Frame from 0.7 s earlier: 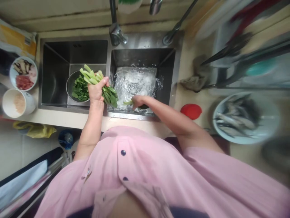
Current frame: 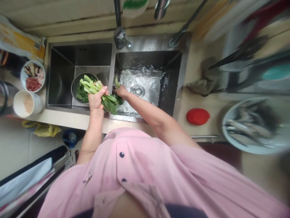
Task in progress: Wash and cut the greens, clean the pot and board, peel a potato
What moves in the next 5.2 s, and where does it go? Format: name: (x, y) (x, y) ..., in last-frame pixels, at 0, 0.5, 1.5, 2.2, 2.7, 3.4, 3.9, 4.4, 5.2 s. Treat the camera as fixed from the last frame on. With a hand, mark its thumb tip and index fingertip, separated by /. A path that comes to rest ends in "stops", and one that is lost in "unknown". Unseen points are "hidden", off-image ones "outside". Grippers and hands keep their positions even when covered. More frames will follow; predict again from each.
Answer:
bunch of leafy greens: (98, 93) (101, 92) (124, 91) (132, 91) (142, 89) (78, 80) (75, 86) (80, 91) (80, 93)
single leafy green stalk: (118, 90) (127, 110) hidden hidden hidden hidden hidden hidden hidden
black-handled cleaver: (104, 81) (104, 81) (104, 81) (104, 81) (104, 81) (104, 81) (107, 86) (110, 87) (86, 87)
left hand: (106, 84)/(100, 87) (111, 84)/(102, 84) (135, 88)/(129, 83) (144, 96)/(141, 81) (146, 98)/(138, 78) (86, 87)/(85, 79) (79, 88)/(79, 84) (81, 93)/(82, 90) (83, 95)/(82, 92)
right hand: (114, 91)/(114, 91) (129, 112)/(129, 111) (128, 83)/(120, 79) (136, 80)/(123, 83) (131, 87)/(143, 79) (67, 77)/(75, 59) (107, 102)/(110, 99) (105, 100)/(110, 97) (90, 102)/(93, 102)

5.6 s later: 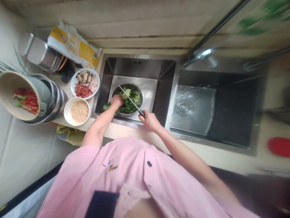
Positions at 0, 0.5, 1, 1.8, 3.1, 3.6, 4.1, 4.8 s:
black-handled cleaver: (130, 99) (130, 95) (133, 96) (133, 96) (131, 97) (137, 94) (133, 98) (134, 98)
left hand: (122, 103)/(120, 99) (123, 102)/(123, 99) (123, 100)/(124, 97) (129, 104)/(125, 93) (127, 104)/(129, 101) (123, 93)/(120, 94) (126, 94)/(119, 94) (126, 103)/(125, 101)
right hand: (139, 115)/(140, 115) (136, 109)/(137, 110) (138, 109)/(140, 111) (139, 111)/(141, 113) (136, 109)/(137, 110) (141, 110)/(143, 112) (138, 111)/(140, 112) (140, 113)/(144, 115)

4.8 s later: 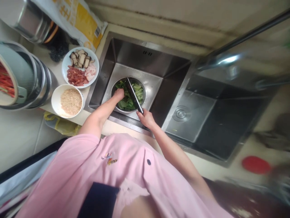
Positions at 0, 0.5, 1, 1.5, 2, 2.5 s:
black-handled cleaver: (134, 94) (134, 95) (132, 94) (138, 89) (147, 90) hidden
left hand: (124, 97)/(123, 94) (125, 96)/(123, 93) (124, 94)/(124, 92) (122, 88)/(123, 84) (129, 92)/(132, 87) (127, 89)/(130, 91)
right hand: (137, 111)/(140, 114) (138, 113)/(141, 115) (135, 109)/(137, 111) (138, 107)/(142, 109) (145, 109)/(149, 112) unknown

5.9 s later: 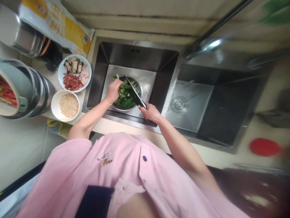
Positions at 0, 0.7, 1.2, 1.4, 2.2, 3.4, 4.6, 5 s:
black-handled cleaver: hidden (144, 85) (152, 78) (146, 83) (138, 87) hidden (132, 95) (133, 94)
left hand: (119, 88)/(123, 85) (127, 90)/(128, 82) (119, 87)/(122, 82) (121, 88)/(123, 84) (121, 97)/(125, 98) (120, 88)/(123, 87) (122, 92)/(122, 95) (122, 87)/(123, 90)

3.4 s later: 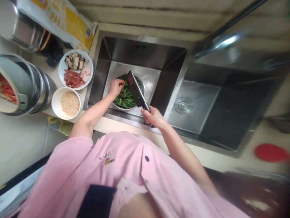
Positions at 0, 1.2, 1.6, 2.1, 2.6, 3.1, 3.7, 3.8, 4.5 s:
black-handled cleaver: hidden (134, 93) (135, 93) (149, 81) (150, 82) (150, 83) (151, 82) (151, 82) (144, 85)
metal bowl of chopped greens: (128, 92) (128, 92) (128, 92) (128, 92) (128, 92) (127, 91) (129, 95) (129, 95) (125, 86)
left hand: (122, 86)/(125, 84) (123, 90)/(123, 93) (124, 85)/(125, 88) (128, 97)/(132, 97) (124, 95)/(125, 86) (118, 100)/(122, 96) (127, 93)/(129, 94) (126, 91)/(128, 92) (151, 113)/(158, 99)

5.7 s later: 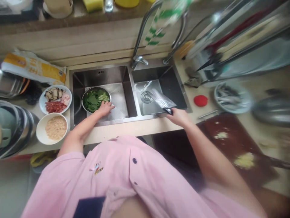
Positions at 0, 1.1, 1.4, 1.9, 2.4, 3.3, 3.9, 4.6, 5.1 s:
black-handled cleaver: (161, 99) (146, 98) (164, 82) (169, 86) (160, 90) (282, 132) outside (242, 155) (239, 146)
left hand: (110, 112)/(113, 109) (144, 109)/(142, 110) (155, 99)/(151, 97) (160, 93)/(154, 82) (141, 77)/(137, 71) (154, 90)/(148, 86) (167, 95)/(163, 93) (234, 130)/(236, 127) (241, 131)/(239, 125)
right hand: (168, 115)/(169, 114) (157, 104)/(155, 104) (174, 95)/(172, 97) (183, 99)/(178, 101) (182, 101)/(174, 100) (269, 144)/(269, 147) (279, 161)/(275, 162) (232, 163)/(216, 165) (232, 158)/(215, 159)

